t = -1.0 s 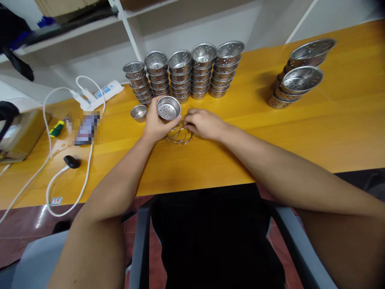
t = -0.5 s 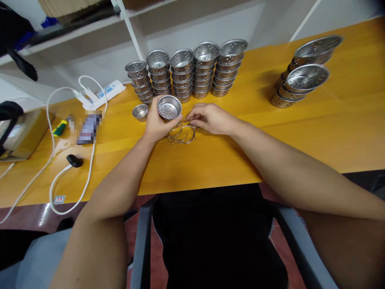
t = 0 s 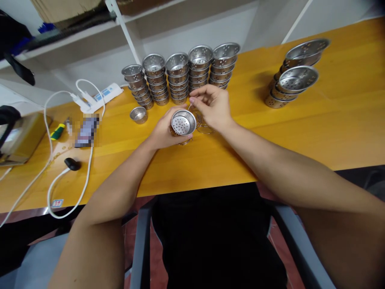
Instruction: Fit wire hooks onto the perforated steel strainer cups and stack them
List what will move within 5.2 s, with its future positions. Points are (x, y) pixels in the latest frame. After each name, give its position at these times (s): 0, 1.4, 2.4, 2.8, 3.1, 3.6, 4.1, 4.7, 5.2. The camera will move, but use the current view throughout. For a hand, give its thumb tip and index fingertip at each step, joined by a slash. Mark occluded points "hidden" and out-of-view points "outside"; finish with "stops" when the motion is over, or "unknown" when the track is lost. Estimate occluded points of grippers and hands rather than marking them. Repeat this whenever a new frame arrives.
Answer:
perforated steel strainer cup: (183, 123) (171, 116) (170, 114) (172, 117) (173, 115) (178, 116) (179, 118) (176, 119) (176, 119)
curved wire hook: (191, 104) (191, 98) (191, 98) (191, 96) (185, 104) (186, 107) (182, 115) stops
left hand: (190, 138)/(186, 109) (185, 127)/(170, 101) (183, 126)/(168, 100) (185, 129)/(172, 105) (187, 130)/(173, 104) (191, 133)/(178, 105) (192, 130)/(180, 110) stops
right hand: (184, 97)/(188, 96) (189, 101)/(188, 101) (188, 99)/(190, 101) (189, 100)/(191, 100) (182, 108)/(184, 108) (184, 111)/(182, 109) (179, 114)/(179, 113) (177, 123)/(185, 117) (178, 124)/(184, 119)

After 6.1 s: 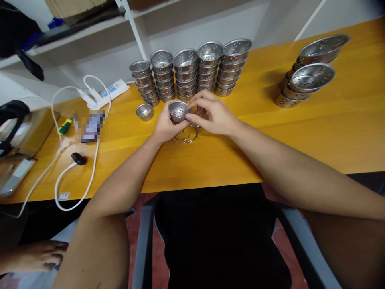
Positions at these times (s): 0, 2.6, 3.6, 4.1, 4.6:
perforated steel strainer cup: (178, 112) hidden (325, 93) stops
perforated steel strainer cup: (144, 112) (149, 101) (172, 111) (170, 112) (174, 110)
curved wire hook: hidden hidden (203, 112) (199, 103) (197, 101)
left hand: (192, 122)/(180, 103) (163, 105)/(142, 91) (185, 123)/(172, 103) (183, 122)/(171, 105) (182, 124)/(173, 99)
right hand: (184, 122)/(185, 113) (311, 75)/(302, 62) (200, 111)/(201, 112) (193, 98)/(192, 99) (192, 101)/(196, 101)

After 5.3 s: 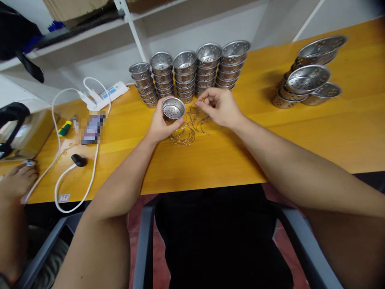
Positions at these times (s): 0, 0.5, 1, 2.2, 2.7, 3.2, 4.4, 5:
perforated steel strainer cup: (173, 110) (176, 115) (182, 116) (183, 117) (186, 119) (185, 119) (179, 119) (181, 120)
curved wire hook: (195, 105) (192, 104) (191, 107) (191, 108) (187, 117) stops
left hand: (183, 123)/(171, 98) (189, 127)/(176, 105) (195, 131)/(183, 104) (189, 129)/(184, 107) (195, 135)/(185, 110) (196, 136)/(184, 110) (187, 127)/(184, 115) (192, 134)/(185, 116)
right hand: (189, 106)/(198, 106) (188, 107)/(194, 106) (183, 110)/(191, 110) (182, 111)/(190, 110) (182, 112)/(189, 111) (181, 113)/(189, 113) (184, 125)/(186, 120) (183, 125)/(193, 122)

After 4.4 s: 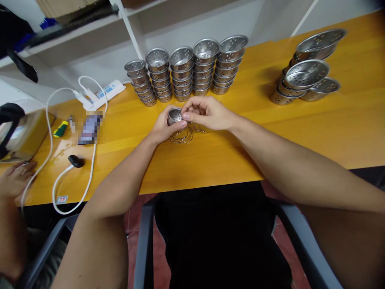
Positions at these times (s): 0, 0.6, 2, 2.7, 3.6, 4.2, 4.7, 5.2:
perforated steel strainer cup: (176, 117) (178, 118) (176, 114) (180, 117) (181, 119) (181, 119) (183, 116) (255, 96)
left hand: (185, 125)/(182, 113) (190, 133)/(183, 114) (188, 126)/(177, 105) (188, 133)/(179, 106) (190, 134)/(182, 111) (191, 134)/(183, 111) (190, 133)/(181, 106) (187, 126)/(180, 106)
right hand: (181, 123)/(183, 118) (181, 124)/(190, 120) (179, 119)/(182, 114) (180, 132)/(175, 105) (180, 133)/(176, 111) (181, 133)/(177, 111) (181, 132)/(178, 106) unknown

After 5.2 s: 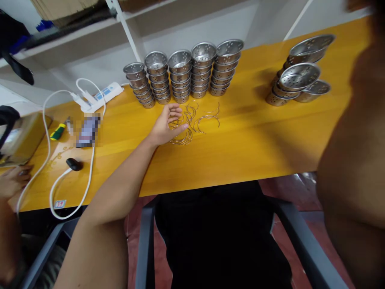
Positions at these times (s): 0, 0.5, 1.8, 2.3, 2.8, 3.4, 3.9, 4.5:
perforated steel strainer cup: (247, 99) (338, 73) (322, 81) stops
left hand: (186, 128)/(178, 108) (185, 124)/(177, 107) (182, 121)/(177, 107) stops

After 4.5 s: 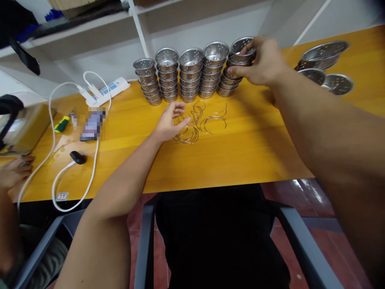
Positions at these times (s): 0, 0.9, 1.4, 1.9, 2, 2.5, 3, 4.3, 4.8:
nested perforated steel strainer cups: (242, 50) (189, 105) (188, 105) (189, 105) (187, 106) (189, 102) (209, 90) (192, 111) (181, 108)
perforated steel strainer cup: hidden (182, 119) (179, 119) (179, 119) (179, 120) (178, 116) (164, 106) (161, 106) (161, 106)
left hand: (188, 120)/(184, 107) (197, 128)/(186, 97) (192, 129)/(186, 101) (192, 127)/(186, 100) (193, 126)/(185, 102) (193, 126)/(187, 105) (175, 114)/(163, 102) (201, 128)/(190, 94) (192, 119)/(180, 95)
right hand: (230, 77)/(241, 59) (176, 123)/(185, 109) (184, 119)/(185, 112) (184, 118)/(185, 112) (181, 119)/(183, 112) (183, 116)/(182, 110) (197, 99)/(200, 77) (182, 130)/(184, 93) (198, 126)/(195, 123)

